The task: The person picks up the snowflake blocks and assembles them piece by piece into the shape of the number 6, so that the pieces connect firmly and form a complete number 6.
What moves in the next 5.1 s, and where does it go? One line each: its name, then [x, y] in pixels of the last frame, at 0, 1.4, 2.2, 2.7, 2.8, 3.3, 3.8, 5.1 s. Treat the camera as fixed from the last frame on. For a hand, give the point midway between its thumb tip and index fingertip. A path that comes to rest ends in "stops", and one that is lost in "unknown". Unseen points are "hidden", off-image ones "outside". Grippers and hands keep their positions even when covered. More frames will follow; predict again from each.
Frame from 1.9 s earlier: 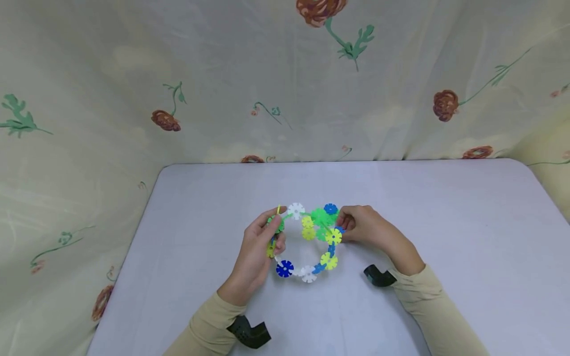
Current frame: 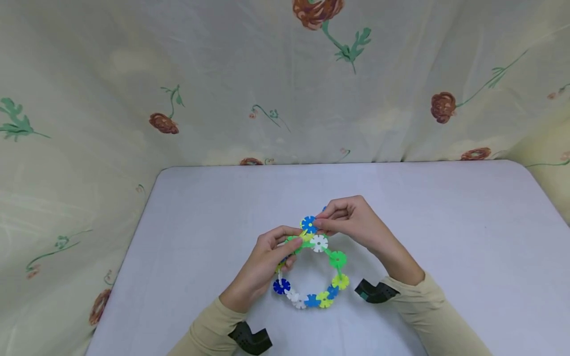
multicolored snowflake block ring assembly: [311, 272] [306, 255] [304, 257] [306, 262] [307, 264] [310, 270] [312, 274] [306, 257]
blue snowflake block: [309, 224] [286, 213] [283, 216] [286, 217] [289, 219] [293, 223] [295, 226] [284, 222]
green snowflake block: hidden hidden [334, 221] [320, 211] [319, 206] [301, 209] [299, 211] [284, 211]
left hand: [308, 233] [292, 219] [289, 221] [292, 223] [293, 224] [297, 227] [299, 228] [288, 212]
right hand: [320, 221] [330, 216] [329, 224] [327, 208] [325, 204] [310, 203] [307, 205] [331, 205]

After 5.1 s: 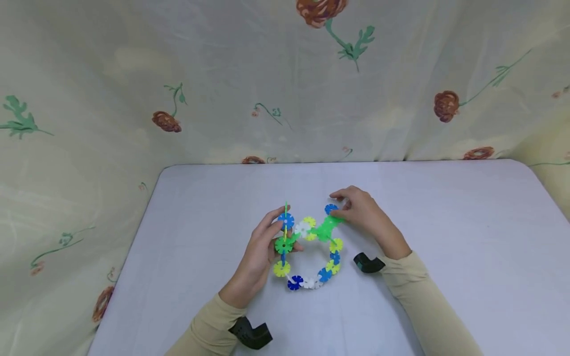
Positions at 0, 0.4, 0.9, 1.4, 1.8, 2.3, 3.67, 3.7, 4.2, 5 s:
multicolored snowflake block ring assembly: [308, 255] [304, 257] [302, 257] [304, 259] [309, 263] [314, 269] [315, 276] stops
blue snowflake block: [286, 221] [286, 225] [285, 225] [278, 224] [285, 229] [294, 235] [299, 240] [299, 240] [292, 238] [287, 241]
green snowflake block: [286, 210] [287, 212] [286, 212] [283, 215] [291, 219] [298, 226] [299, 226] [299, 226] [293, 226] [288, 228]
blue snowflake block: [331, 210] [334, 212] [320, 213] [322, 211] [315, 202] [306, 209] [299, 214] [299, 214] [295, 214] [290, 216]
left hand: [290, 211] [291, 211] [291, 211] [294, 214] [301, 219] [306, 224] [307, 228] [307, 228] [299, 220] [294, 220]
right hand: [333, 204] [334, 210] [325, 210] [327, 213] [319, 202] [311, 204] [306, 210] [306, 209] [322, 202] [340, 219]

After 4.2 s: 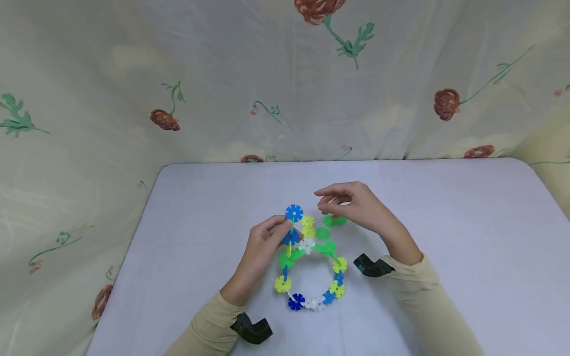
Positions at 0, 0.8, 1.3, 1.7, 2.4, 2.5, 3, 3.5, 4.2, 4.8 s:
green snowflake block: [340, 220] [340, 217] [341, 217] [321, 213] [316, 251] [314, 252] hidden hidden [307, 205] [302, 209]
right hand: [321, 201] [339, 217] [339, 218] [322, 213] [318, 251] [317, 251] [318, 247] [314, 240] [316, 205] [310, 207]

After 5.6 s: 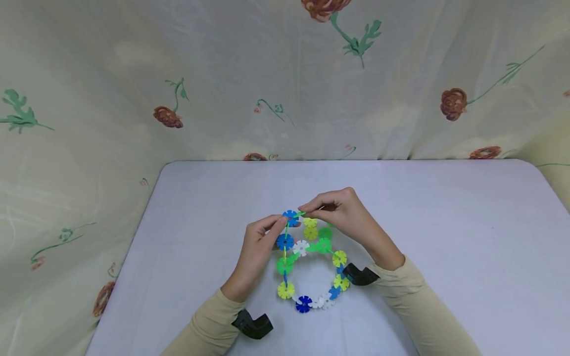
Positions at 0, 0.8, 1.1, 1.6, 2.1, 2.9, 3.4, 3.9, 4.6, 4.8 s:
green snowflake block: [333, 221] [333, 221] [333, 221] [316, 204] [309, 206] stops
right hand: [309, 210] [335, 220] [336, 219] [324, 200] [318, 202] [314, 207] [314, 208] [314, 209] [315, 205] [314, 204]

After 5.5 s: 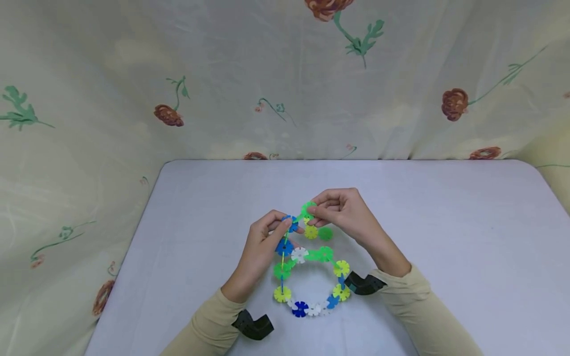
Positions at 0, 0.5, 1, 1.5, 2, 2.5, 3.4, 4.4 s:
blue snowflake block: [284, 247] [283, 246] [283, 247] [283, 248] [279, 254] [275, 257] [274, 260] [275, 263]
green snowflake block: [286, 236] [284, 234] [284, 235] [283, 235] [278, 241] [273, 245] [272, 248] [273, 250]
blue snowflake block: [290, 223] [287, 221] [286, 222] [286, 224] [282, 230] [277, 234] stops
green snowflake block: [299, 217] [295, 213] [295, 213] [293, 215] [288, 220] hidden hidden hidden
green snowflake block: [308, 210] [303, 207] [303, 209] [302, 209] [297, 213] [291, 215] stops
green snowflake block: [326, 234] [326, 234] [327, 232] [320, 206] [310, 210] [304, 212] [302, 217] [300, 217]
right hand: [314, 208] [320, 215] [330, 228] [324, 207] [316, 212] [310, 214] [307, 218] [313, 220]

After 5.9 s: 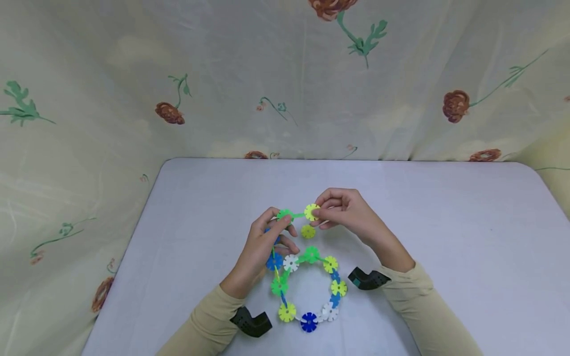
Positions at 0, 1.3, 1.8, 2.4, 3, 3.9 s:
yellow snowflake block: [308, 231] [308, 231] [308, 231] [310, 230] [322, 207] [320, 211]
right hand: [318, 209] [314, 211] [318, 229] [317, 227] [327, 209] [323, 211]

